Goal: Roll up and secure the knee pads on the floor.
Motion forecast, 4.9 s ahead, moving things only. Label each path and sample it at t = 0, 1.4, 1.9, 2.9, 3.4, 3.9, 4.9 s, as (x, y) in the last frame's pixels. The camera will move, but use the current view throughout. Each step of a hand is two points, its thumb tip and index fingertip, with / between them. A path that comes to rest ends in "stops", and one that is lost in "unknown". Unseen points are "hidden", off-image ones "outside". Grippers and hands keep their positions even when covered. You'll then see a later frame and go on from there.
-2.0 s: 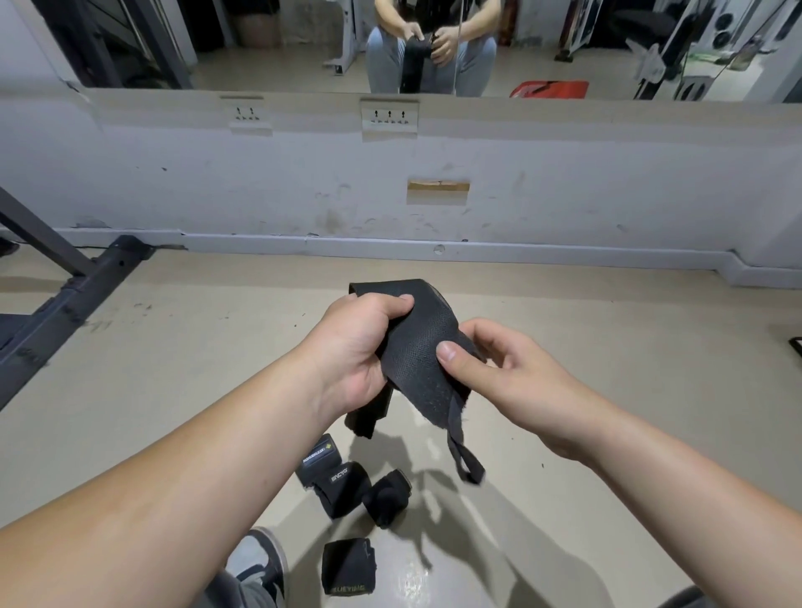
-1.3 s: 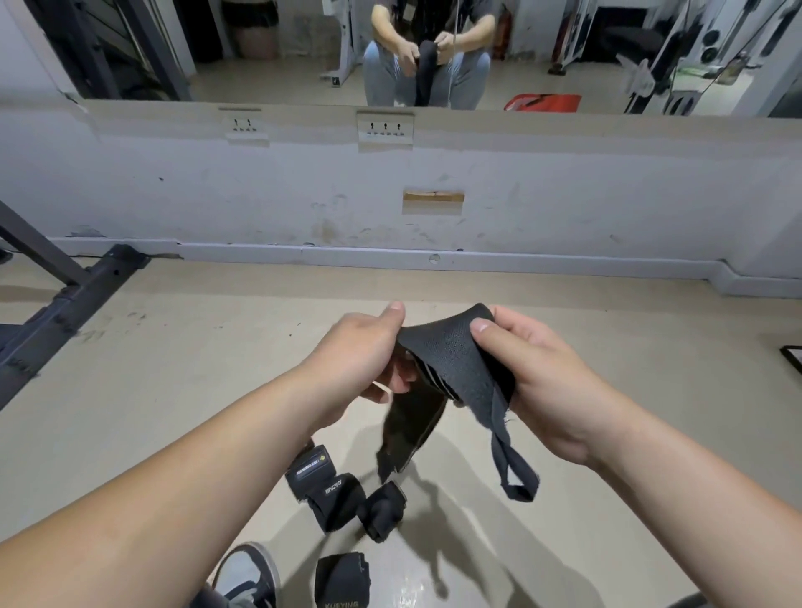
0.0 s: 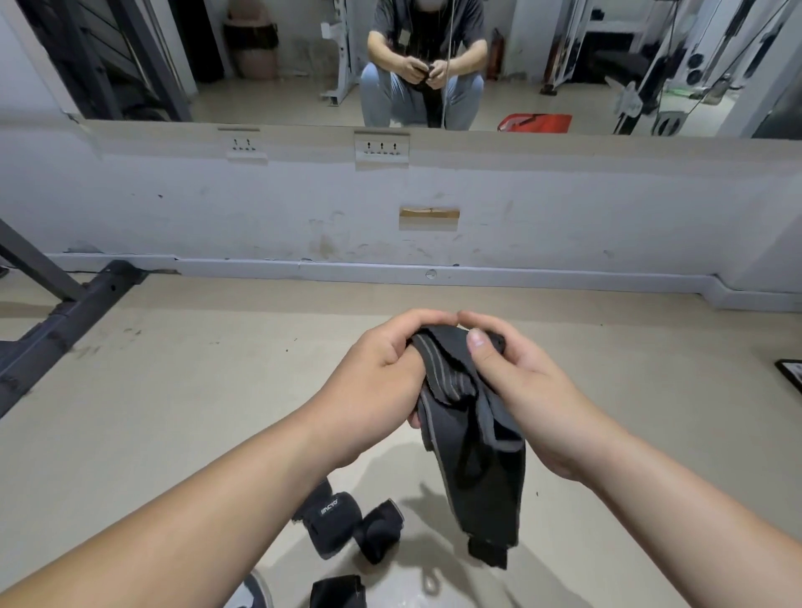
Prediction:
black knee pad with grey trim and loop: (461, 395) (459, 397) (462, 409) (453, 408) (459, 403) (446, 404) (447, 389)
left hand: (420, 347)/(462, 327) (440, 330)/(470, 323) (431, 357)/(461, 325) (437, 353)/(453, 336) (429, 368)/(465, 340) (427, 360)/(440, 358) (429, 325)/(438, 335)
right hand: (469, 327)/(453, 314) (481, 351)/(454, 328) (465, 353)/(455, 339) (444, 366)/(429, 345) (464, 351)/(450, 340) (446, 361)/(436, 356) (455, 356)/(434, 338)

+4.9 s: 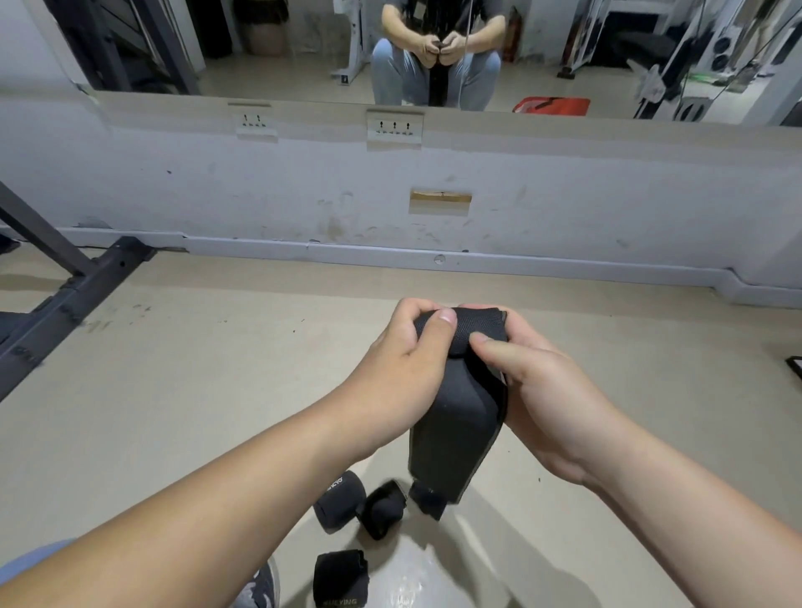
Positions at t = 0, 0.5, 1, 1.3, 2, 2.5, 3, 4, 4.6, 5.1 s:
black knee pad with grey trim and loop: (461, 370) (461, 366) (462, 364) (469, 362) (458, 356) (474, 374) (471, 356) (473, 350) (488, 366) (443, 341)
left hand: (445, 304)/(453, 315) (444, 350)/(460, 323) (456, 363)/(467, 298) (472, 314)/(467, 321) (452, 338)/(464, 311) (476, 372)/(489, 332) (462, 327)/(465, 310) (466, 350)/(458, 314) (487, 357)/(452, 343) (463, 346)/(440, 323)
right hand: (470, 337)/(449, 318) (466, 341)/(453, 315) (479, 314)/(463, 310) (468, 337)/(478, 316) (487, 302)/(436, 324) (479, 320)/(446, 346) (474, 342)/(468, 306) (484, 360)/(455, 337) (482, 372)/(463, 359) (480, 343)/(469, 336)

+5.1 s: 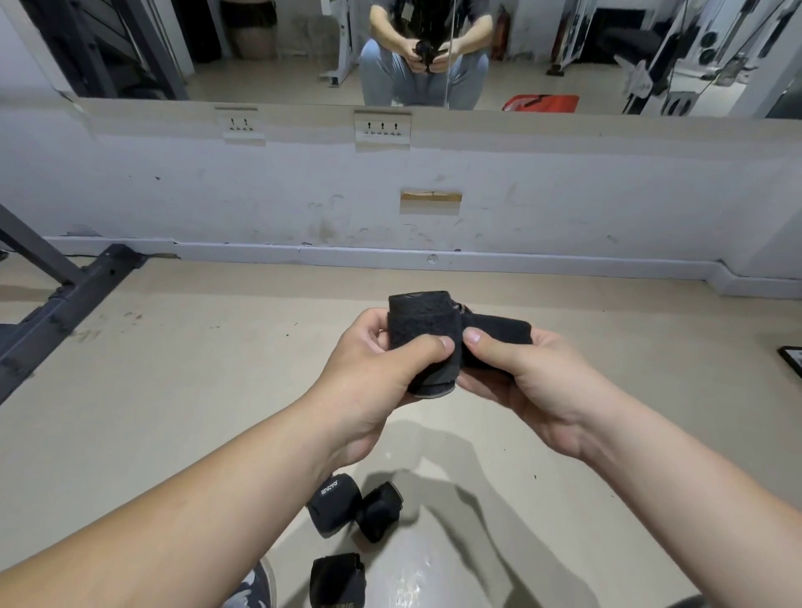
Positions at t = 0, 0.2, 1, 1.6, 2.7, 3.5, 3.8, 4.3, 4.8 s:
black knee pad with grey trim and loop: (429, 341) (429, 343) (423, 338) (423, 372) (397, 536) (408, 548) (409, 547) (402, 554) (402, 554)
left hand: (448, 346)/(425, 323) (447, 354)/(436, 324) (465, 362)/(426, 322) (437, 396)/(429, 369) (404, 552)/(382, 529) (394, 571)/(395, 549) (397, 565)/(397, 551) (380, 533)/(394, 535) (371, 387)/(379, 402)
right hand: (466, 343)/(455, 335) (465, 343)/(460, 347) (450, 324)/(424, 366) (458, 344)/(442, 399) (425, 547)/(425, 565) (423, 550)/(413, 556) (436, 555)/(428, 557) (410, 511)/(419, 522) (400, 381)/(390, 396)

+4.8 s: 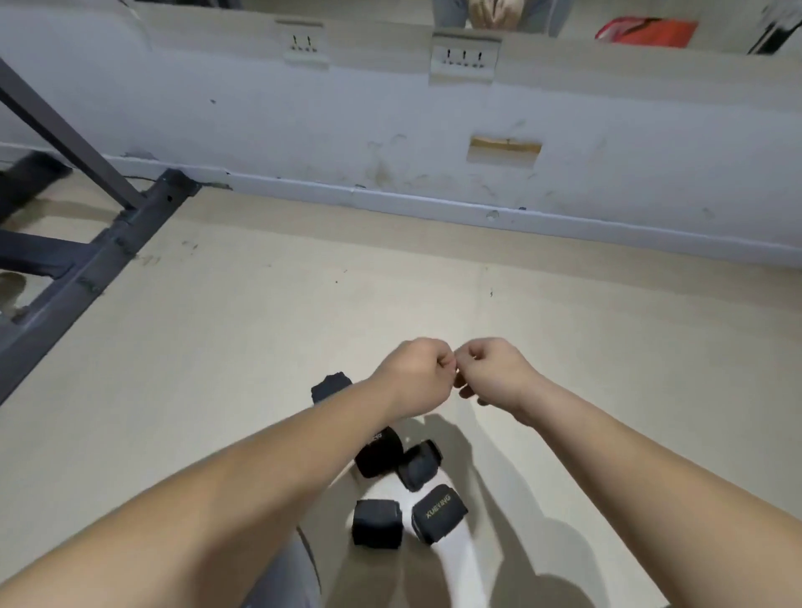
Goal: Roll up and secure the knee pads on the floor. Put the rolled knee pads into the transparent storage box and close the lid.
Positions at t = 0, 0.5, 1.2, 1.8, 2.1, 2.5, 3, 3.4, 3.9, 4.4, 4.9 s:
right hand: (469, 362)/(456, 374) outside unknown

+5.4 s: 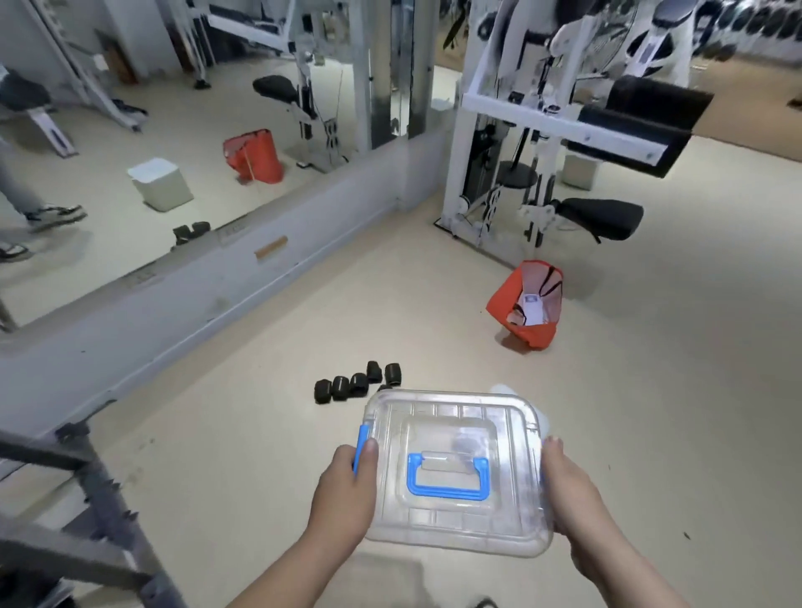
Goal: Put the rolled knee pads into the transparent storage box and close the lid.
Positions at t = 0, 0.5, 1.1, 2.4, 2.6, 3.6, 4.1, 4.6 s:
rolled black knee pad with yellow lettering: (383, 395) (383, 395) (383, 395) (383, 395) (383, 395) (383, 395) (386, 391) (385, 379)
transparent storage box with blue latches: (454, 476) (418, 297) (390, 232) (409, 327) (403, 332) stops
transparent lid with blue handle: (454, 470) (418, 300) (393, 240) (407, 330) (410, 326) (433, 316) stops
left hand: (367, 440)/(361, 478) (358, 275)/(368, 297) (350, 230)/(352, 233) (393, 326)/(388, 327) (391, 324)/(388, 328) (402, 351)/(404, 353) (393, 391)/(380, 382) (394, 372)/(387, 376)
right hand: (553, 438)/(517, 454) (459, 270)/(471, 277) (415, 201)/(420, 209) (424, 313)/(423, 313) (427, 305)/(430, 303) (431, 322)/(432, 321) (401, 371)/(389, 373) (393, 358)/(390, 358)

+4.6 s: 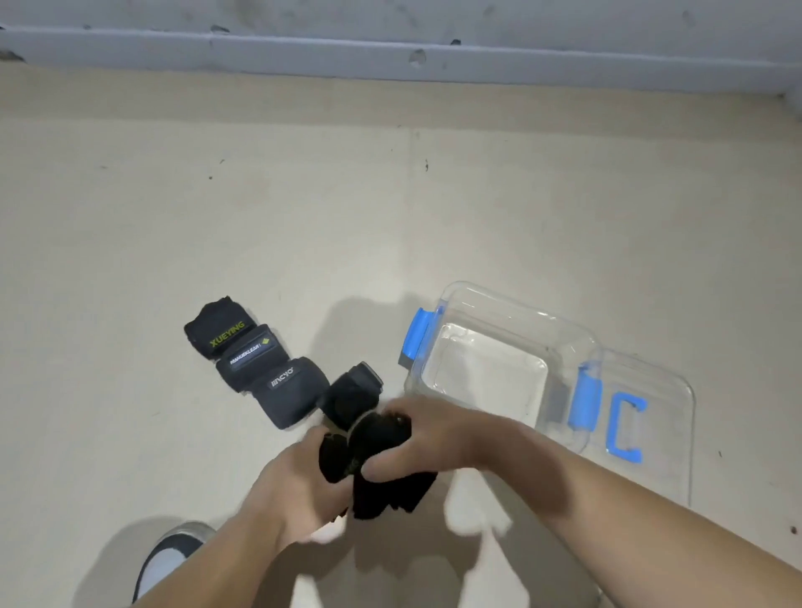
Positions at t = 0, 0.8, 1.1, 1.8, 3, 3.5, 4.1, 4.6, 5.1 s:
black knee pad with grey trim and loop: (391, 454) (518, 406) (506, 407) (499, 414) stops
rolled black knee pad with yellow lettering: (336, 458) (480, 377) (473, 385) (458, 403) (458, 403) (458, 403) hidden hidden hidden
rolled plain black knee pad: (352, 395) (352, 395) (352, 395) (318, 398) (532, 373) (526, 389) (518, 409) (510, 409) (541, 422)
rolled dark knee pad with white lettering: (291, 391) (291, 391) (291, 391) (295, 372) (506, 306) (508, 364) (507, 369) (496, 356) (485, 358)
left hand: (360, 482)/(341, 462) (486, 387)/(477, 374) (470, 398)/(473, 380) (308, 409)/(314, 366) (520, 312)/(486, 272) (463, 385)/(491, 355) (474, 371)/(486, 348) (459, 386)/(466, 384) (341, 336)/(342, 318)
right hand: (368, 469)/(375, 448) (499, 386)/(505, 386) (487, 397)/(511, 395) (320, 411)/(313, 380) (544, 433)/(521, 409) (517, 435)/(515, 431) (497, 421)/(496, 404) (489, 415)/(496, 384) (392, 345)/(384, 343)

